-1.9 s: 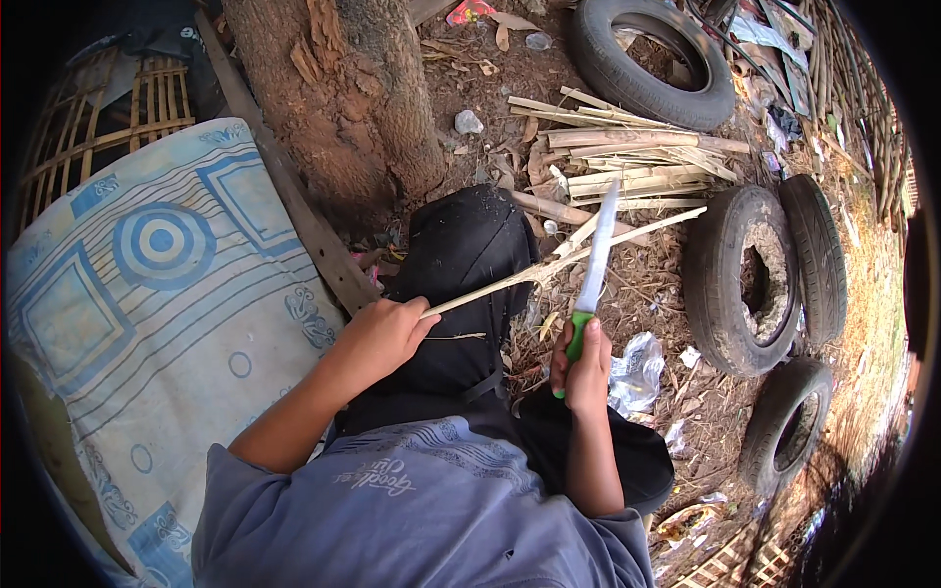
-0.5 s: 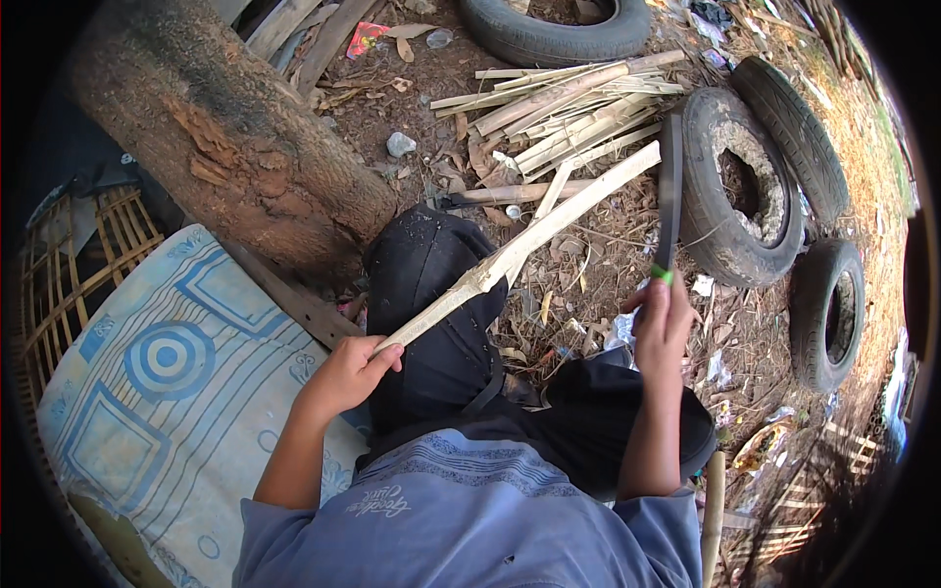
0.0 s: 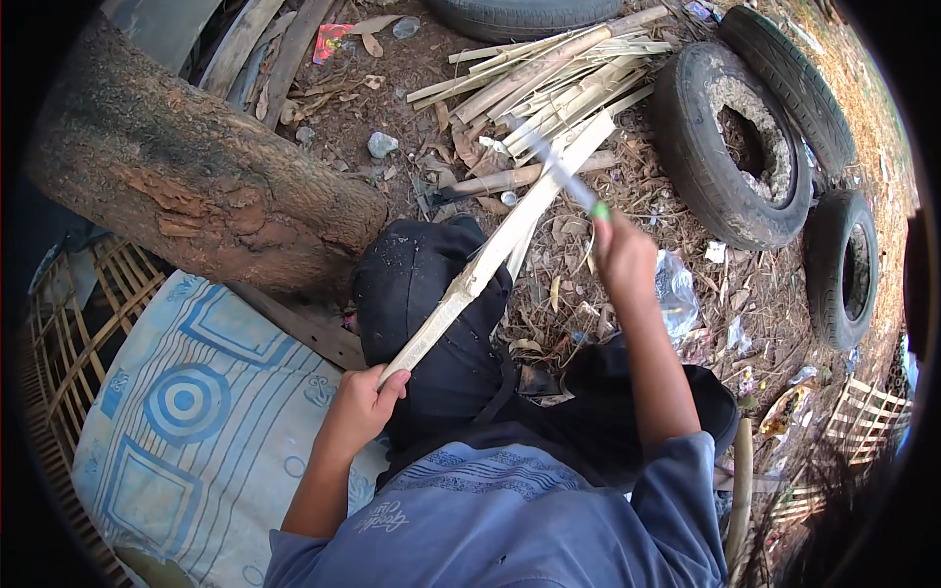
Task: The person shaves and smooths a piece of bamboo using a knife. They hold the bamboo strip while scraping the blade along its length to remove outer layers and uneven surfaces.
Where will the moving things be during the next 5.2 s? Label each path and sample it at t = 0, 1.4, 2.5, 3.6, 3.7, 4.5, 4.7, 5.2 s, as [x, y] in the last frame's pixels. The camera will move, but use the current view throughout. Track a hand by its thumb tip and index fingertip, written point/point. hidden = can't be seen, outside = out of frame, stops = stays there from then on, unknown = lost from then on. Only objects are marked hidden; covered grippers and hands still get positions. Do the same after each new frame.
long bamboo strip with a knot: [497, 247] [516, 216] [480, 219] [485, 223] [485, 213] [499, 210] [485, 212] [490, 201]
knife with green handle: [570, 182] [631, 157] [519, 204] [490, 213] [501, 202] [479, 246] [483, 236] [493, 221]
left hand: [406, 372]/[397, 390] [409, 355]/[408, 390] [406, 344]/[403, 389] [414, 347]/[406, 388] [415, 347]/[407, 388] [415, 352]/[414, 393] [418, 349]/[415, 390] [401, 341]/[406, 389]
right hand: [598, 218]/[613, 236] [632, 200]/[660, 215] [543, 219]/[577, 206] [524, 240]/[560, 230] [530, 233]/[566, 225] [525, 268]/[559, 263] [513, 250]/[553, 231] [712, 173]/[705, 201]

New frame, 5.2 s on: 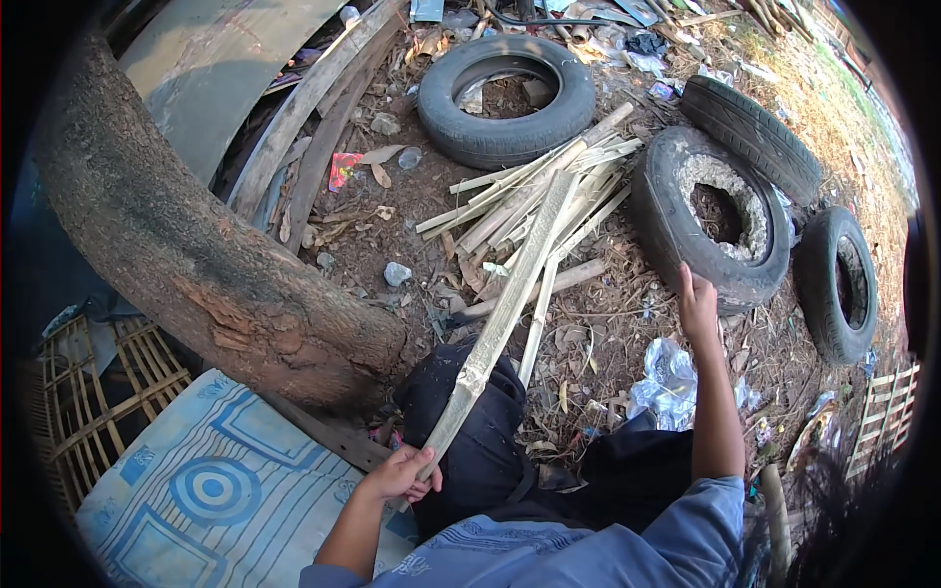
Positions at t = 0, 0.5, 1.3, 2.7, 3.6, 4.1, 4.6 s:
long bamboo strip with a knot: [497, 326] [492, 328] [527, 354] [533, 356] [525, 355] [526, 357] [525, 350]
knife with green handle: [500, 344] [507, 331] [609, 281] [619, 271] [576, 311] [595, 303] [498, 365]
left hand: [429, 446]/[434, 486] [420, 448]/[416, 492] [426, 470]/[415, 484] [436, 448]/[414, 466] stops
right hand: [682, 264]/[683, 289] [550, 321]/[571, 307] [557, 315]/[555, 307] [621, 316]/[621, 332] [603, 336]/[604, 352] [606, 333]/[607, 351] [552, 375]/[563, 386]

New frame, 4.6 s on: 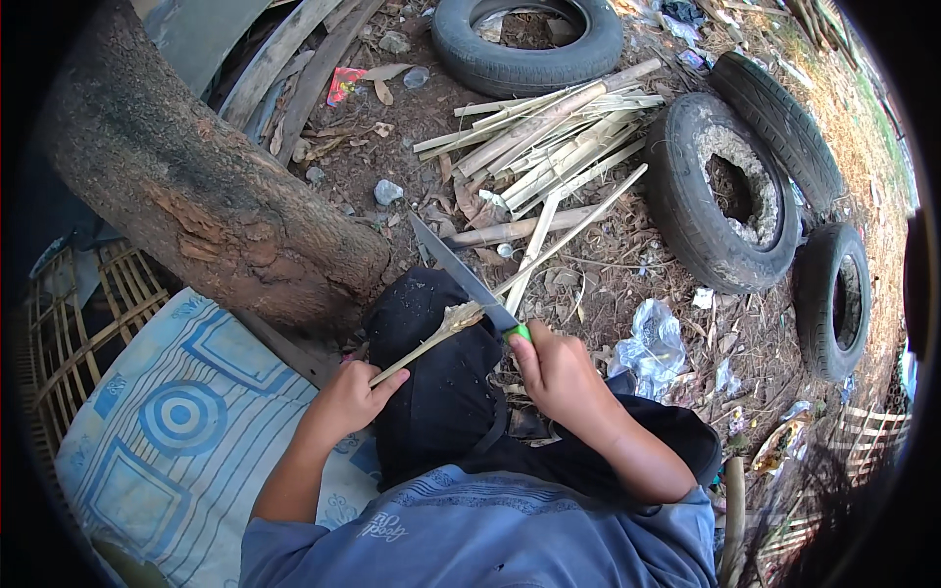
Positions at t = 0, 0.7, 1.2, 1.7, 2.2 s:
knife with green handle: [481, 294] [591, 248] [609, 234] [592, 232] [568, 247]
right hand: [540, 313]/[551, 327] [598, 290]/[596, 308] [592, 284]/[585, 301] [581, 281]/[577, 302] [553, 303]/[548, 322]

